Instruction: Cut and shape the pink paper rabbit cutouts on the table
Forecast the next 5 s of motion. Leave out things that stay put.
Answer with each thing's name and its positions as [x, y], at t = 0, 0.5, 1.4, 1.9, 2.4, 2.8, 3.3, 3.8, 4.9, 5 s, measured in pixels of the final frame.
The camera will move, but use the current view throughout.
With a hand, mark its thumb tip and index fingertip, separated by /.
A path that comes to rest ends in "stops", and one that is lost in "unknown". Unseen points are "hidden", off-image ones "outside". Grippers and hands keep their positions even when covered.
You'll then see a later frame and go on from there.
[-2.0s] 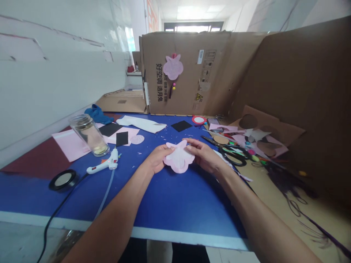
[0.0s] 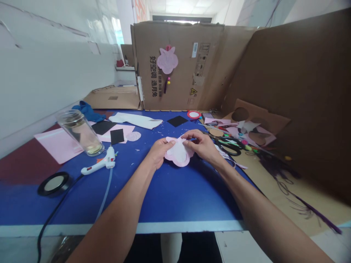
stack of pink paper rabbit cutouts: [179, 152] [179, 150] [180, 151] [180, 152] [178, 150] [178, 150] [177, 151] [174, 147] [180, 152] [180, 152]
left hand: [178, 141]/[178, 141] [178, 140]/[177, 140] [179, 141]/[178, 140] [178, 141]/[177, 141] [176, 138]/[177, 140] [172, 133]/[175, 139] [177, 140]/[175, 140] [171, 137]/[167, 138] [179, 142]/[178, 143] [180, 142]/[178, 143]
right hand: [184, 141]/[182, 139] [183, 142]/[183, 135] [183, 143]/[184, 145] [182, 143]/[183, 145] [182, 144]/[184, 145] [182, 143]/[186, 146] [184, 140]/[186, 145] [182, 147]/[183, 140] [183, 140]/[185, 143] [182, 140]/[184, 143]

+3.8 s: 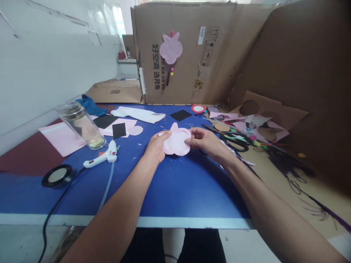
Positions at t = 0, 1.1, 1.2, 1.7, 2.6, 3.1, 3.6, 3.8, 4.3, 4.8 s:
stack of pink paper rabbit cutouts: [177, 141] [183, 147] [183, 147] [185, 147] [188, 145] [190, 140] [190, 141] [189, 145] [185, 150] [181, 145]
left hand: [173, 131]/[170, 132] [182, 136]/[180, 137] [183, 137]/[181, 138] [184, 137]/[183, 137] [183, 137]/[183, 138] [186, 141]/[186, 139] [184, 135]/[187, 136] [184, 135]/[185, 137] [185, 137]/[185, 137] [177, 133]/[177, 133]
right hand: [185, 141]/[186, 135] [186, 134]/[188, 137] [185, 134]/[188, 137] [188, 132]/[190, 136] [192, 130]/[194, 133] [196, 127]/[197, 130] [195, 127]/[196, 130] [192, 129]/[193, 132] [188, 133]/[190, 138] [191, 134]/[191, 134]

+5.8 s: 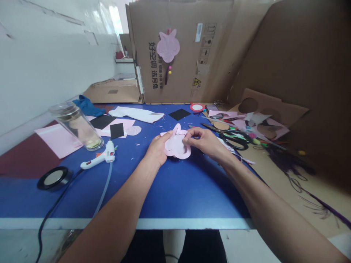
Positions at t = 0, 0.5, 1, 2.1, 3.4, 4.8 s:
stack of pink paper rabbit cutouts: [177, 144] [178, 146] [178, 147] [180, 147] [179, 148] [183, 151]
left hand: [173, 132]/[174, 132] [177, 134]/[176, 135] [178, 134]/[177, 135] [178, 135]/[176, 135] [177, 135]/[176, 136] [184, 142]/[183, 141]
right hand: [184, 140]/[187, 142] [186, 139]/[189, 141] [186, 140]/[189, 141] [186, 140]/[188, 135] [186, 141]/[181, 140] [183, 140]/[187, 142]

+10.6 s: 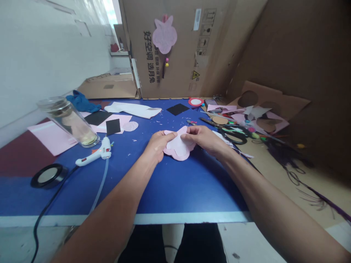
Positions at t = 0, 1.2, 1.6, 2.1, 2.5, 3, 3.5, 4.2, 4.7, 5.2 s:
right hand: [181, 138]/[184, 139] [182, 139]/[184, 139] [181, 139]/[184, 139] [181, 139]/[184, 139] [183, 140]/[183, 138] [183, 141]/[184, 138] [181, 141]/[183, 139] [181, 141]/[182, 141] [180, 141]/[181, 141] [182, 135]/[185, 132]

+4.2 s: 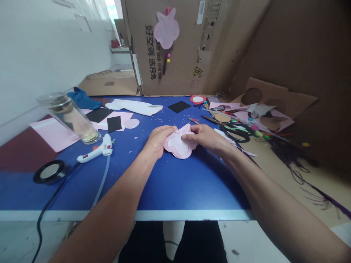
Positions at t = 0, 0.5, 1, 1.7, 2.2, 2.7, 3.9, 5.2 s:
right hand: [182, 139]/[184, 139] [182, 138]/[183, 138] [183, 132]/[187, 129] [183, 133]/[184, 132] [184, 133]/[185, 133] [183, 132]/[184, 133] [182, 133]/[184, 119] [184, 133]/[182, 124]

